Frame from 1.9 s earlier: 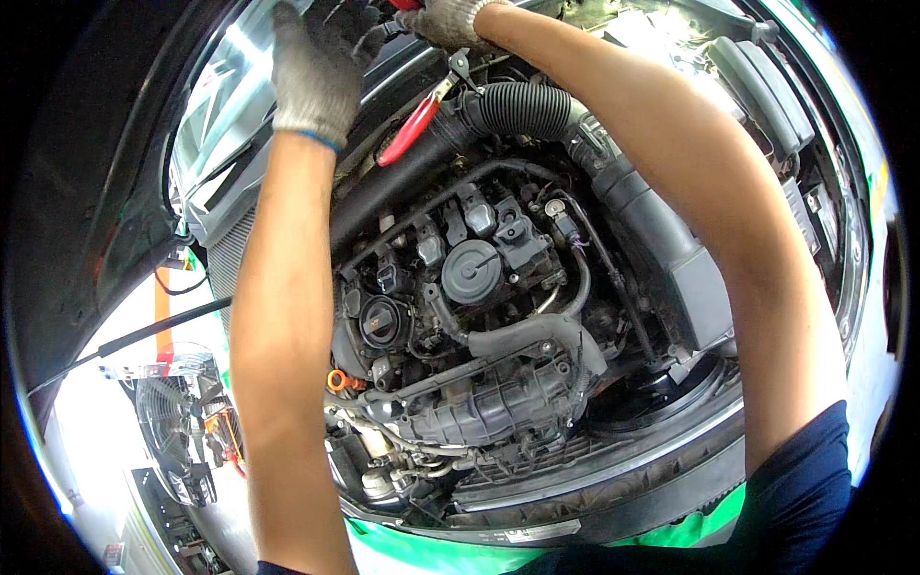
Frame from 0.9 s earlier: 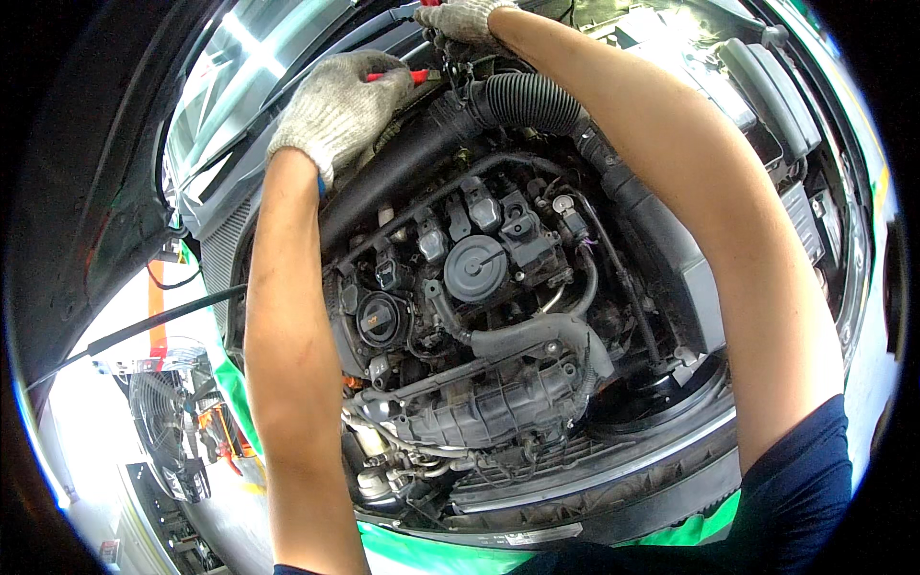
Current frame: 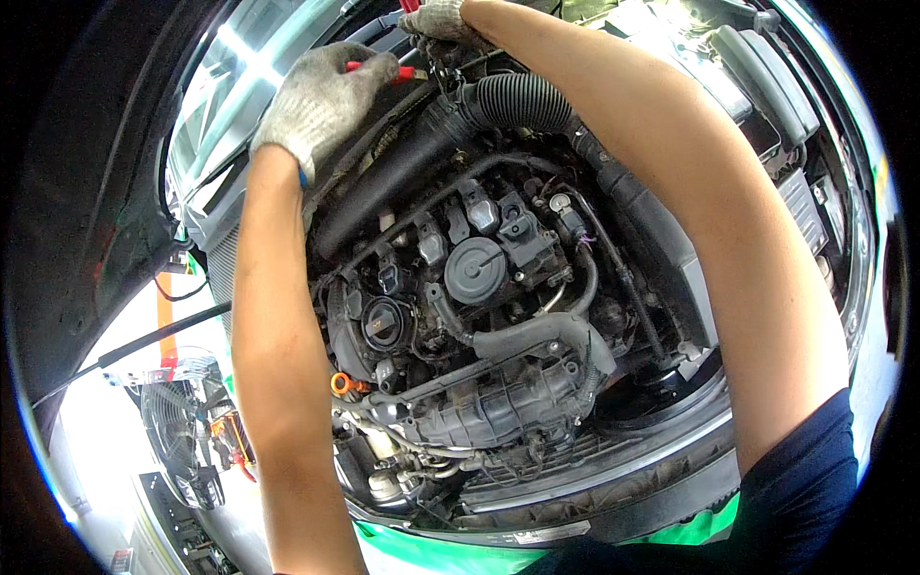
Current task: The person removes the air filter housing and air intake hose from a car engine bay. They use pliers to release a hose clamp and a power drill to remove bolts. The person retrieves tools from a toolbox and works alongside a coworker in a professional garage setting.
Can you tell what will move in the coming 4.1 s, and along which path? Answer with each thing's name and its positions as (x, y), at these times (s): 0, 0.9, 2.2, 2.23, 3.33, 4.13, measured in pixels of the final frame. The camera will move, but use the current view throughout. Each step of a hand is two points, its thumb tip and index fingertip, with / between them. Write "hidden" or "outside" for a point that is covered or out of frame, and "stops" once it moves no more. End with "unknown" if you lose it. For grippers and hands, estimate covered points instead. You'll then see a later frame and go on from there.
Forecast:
red-handled hose clamp pliers: (427, 63) (426, 33) (428, 19) (431, 21) (427, 25) (397, 40)
left hand: (404, 62)/(381, 59) outside outside outside outside outside
right hand: (394, 17)/(435, 20) (415, 22)/(423, 20) (425, 66)/(448, 25) (426, 65)/(448, 23) (528, 121)/(536, 61) (528, 129)/(530, 68)

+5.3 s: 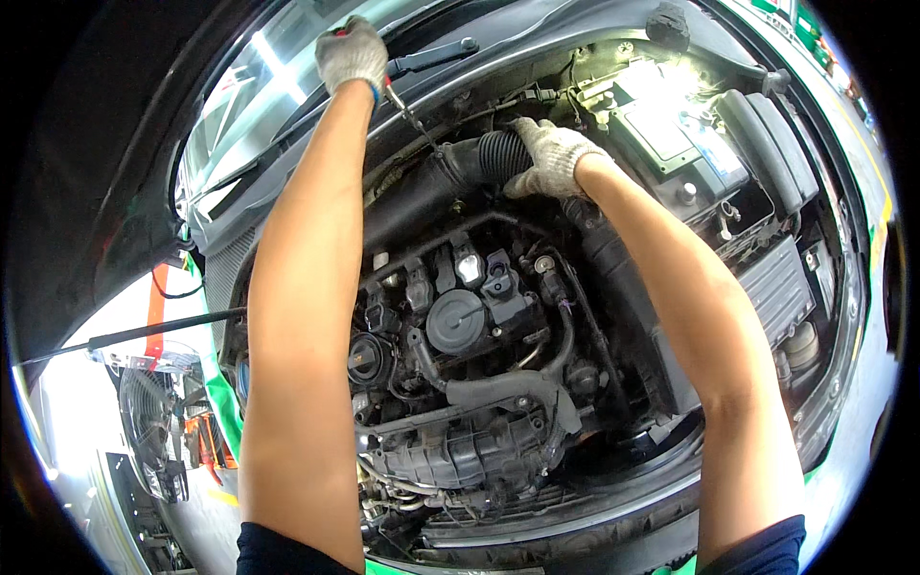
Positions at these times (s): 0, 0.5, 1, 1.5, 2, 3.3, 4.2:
red-handled hose clamp pliers: (391, 95) (370, 107) (377, 114) (382, 129) (375, 136) (432, 81) (415, 81)
black ribbed air intake hose: (507, 155) (503, 157) (503, 157) hidden hidden (533, 153) (533, 153)
left hand: (356, 23)/(357, 44) (331, 43)/(336, 53) (342, 72)/(333, 56) (357, 109)/(312, 69) (325, 92)/(314, 87) outside (397, 5)/(391, 6)

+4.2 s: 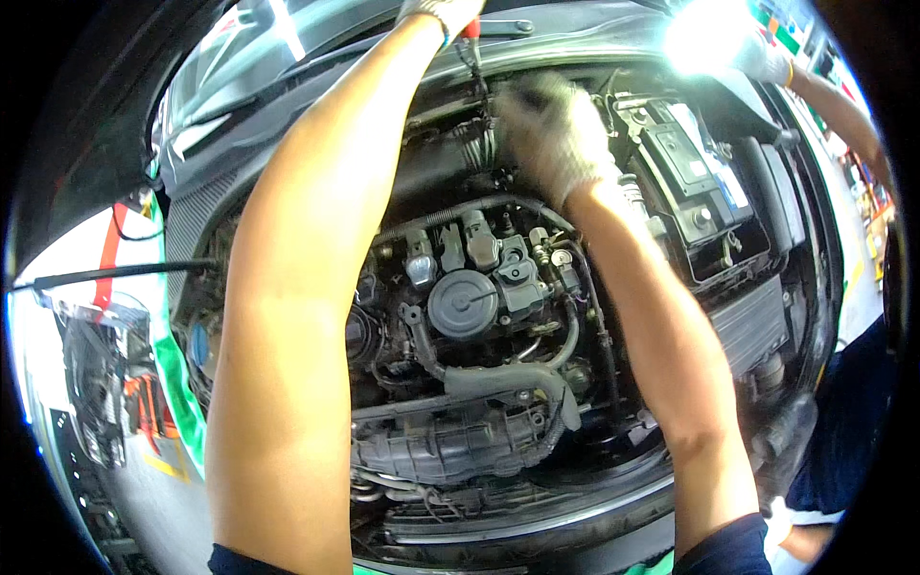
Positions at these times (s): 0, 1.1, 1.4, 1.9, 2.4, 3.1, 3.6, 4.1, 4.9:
red-handled hose clamp pliers: (473, 46) (492, 60) (460, 83) (485, 71) (485, 88) (490, 75) (475, 86) (471, 81) (479, 60)
metal spring hose clamp: (489, 141) hidden hidden (508, 134) (493, 145) (501, 139) (498, 144) stops
left hand: outside (531, 155)/(480, 153) (526, 159)/(474, 159) (527, 168)/(478, 166) (513, 176)/(483, 147) (505, 168)/(476, 115) (496, 179)/(476, 119) (498, 173)/(471, 109) (499, 172)/(472, 112)
right hand: (490, 108)/(515, 101) (425, 1)/outside (370, 30)/(401, 28) outside/(446, 15) outside/(472, 8) outside/(465, 4) (405, 14)/(421, 27) (407, 2)/(424, 8) (457, 16)/(467, 6)

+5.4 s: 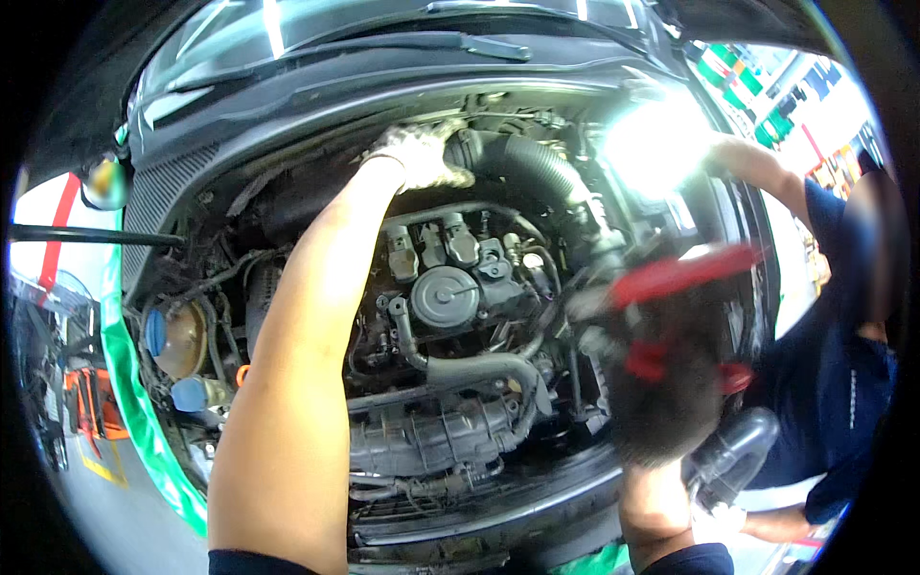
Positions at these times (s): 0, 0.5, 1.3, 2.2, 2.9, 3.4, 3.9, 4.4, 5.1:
red-handled hose clamp pliers: (647, 309) outside outside hidden hidden hidden hidden hidden hidden
left hand: (463, 181)/(452, 120) outside outside outside outside outside outside outside outside
right hand: (685, 347)/(687, 258) outside outside outside outside outside (670, 567)/(718, 546) (548, 483)/(554, 464) (310, 523)/(310, 504)

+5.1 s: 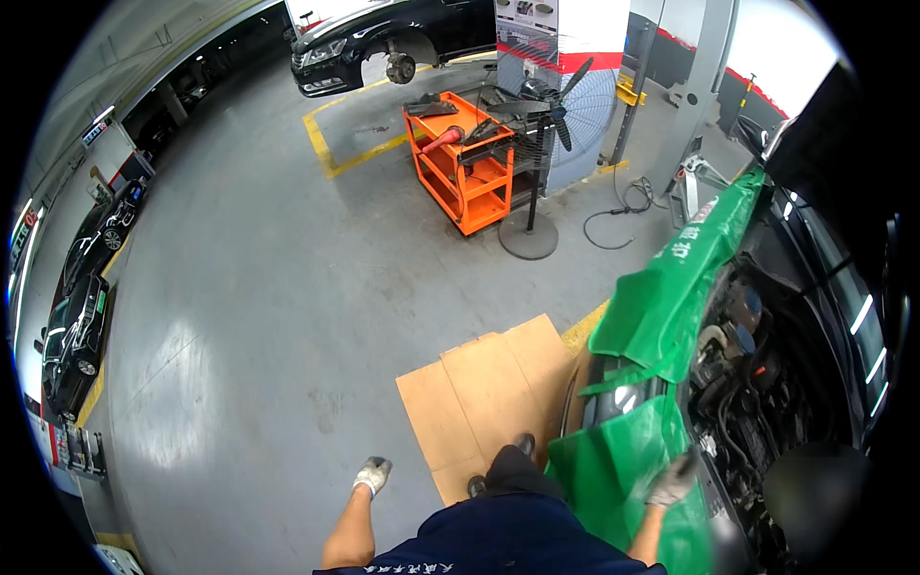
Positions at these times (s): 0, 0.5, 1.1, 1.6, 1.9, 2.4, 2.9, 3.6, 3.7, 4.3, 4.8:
black plastic air intake duct: (482, 132) (482, 132) (482, 132) (480, 136) (468, 112) (425, 63) (548, 260) outside hidden outside hidden
left hand: (387, 464)/(384, 466) (378, 409)/(374, 413) (454, 163)/(454, 158) (477, 153)/(478, 156) (472, 124)/(470, 124) (429, 84)/(425, 84) (496, 190)/(530, 219) outside outside outside outside/(774, 554)
right hand: (685, 455)/(693, 448) (564, 280)/(567, 278) (537, 285)/(542, 290) (423, 320)/(417, 336) (404, 326)/(399, 338) (394, 403)/(394, 409) (436, 330)/(473, 363) outside unknown

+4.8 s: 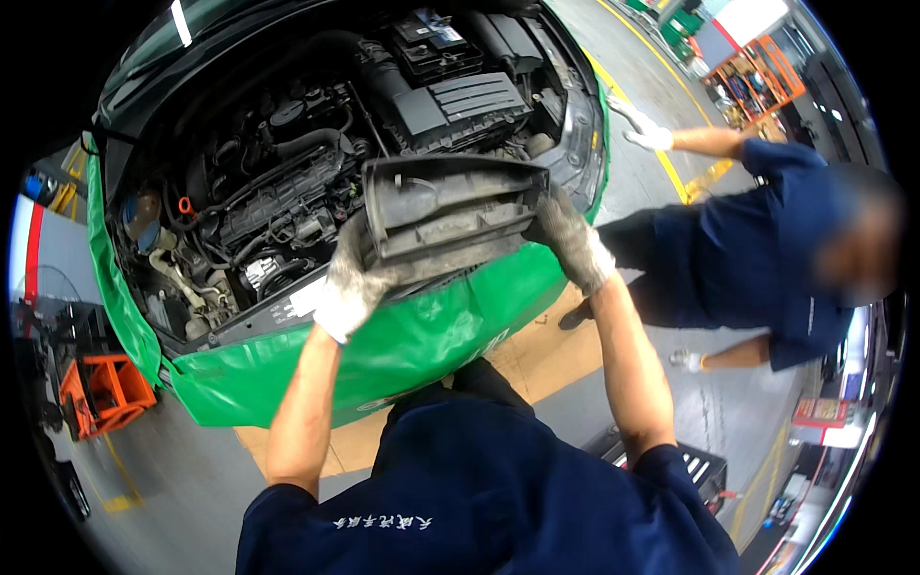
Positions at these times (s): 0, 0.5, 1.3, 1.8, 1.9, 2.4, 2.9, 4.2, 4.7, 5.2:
black plastic air intake duct: (453, 213) (418, 152) (429, 169) (433, 162) (436, 164) (439, 172) (448, 179) (458, 182) (463, 177) (458, 166)
left hand: (409, 269)/(373, 209) (391, 205)/(355, 183) (416, 245)/(382, 234) (413, 258)/(392, 234) (412, 260)/(394, 237) (412, 251)/(404, 249) (392, 197)/(414, 193) (426, 251)/(427, 256) (429, 180)/(410, 179) (431, 189)/(413, 176)
right hand: (524, 211)/(532, 185) (463, 133)/(466, 114) (480, 175)/(478, 164) (499, 172)/(488, 164) (501, 175)/(488, 164) (514, 179)/(500, 166) (547, 177)/(537, 177) (548, 179)/(537, 178) (521, 172)/(514, 155) (496, 151)/(501, 141)

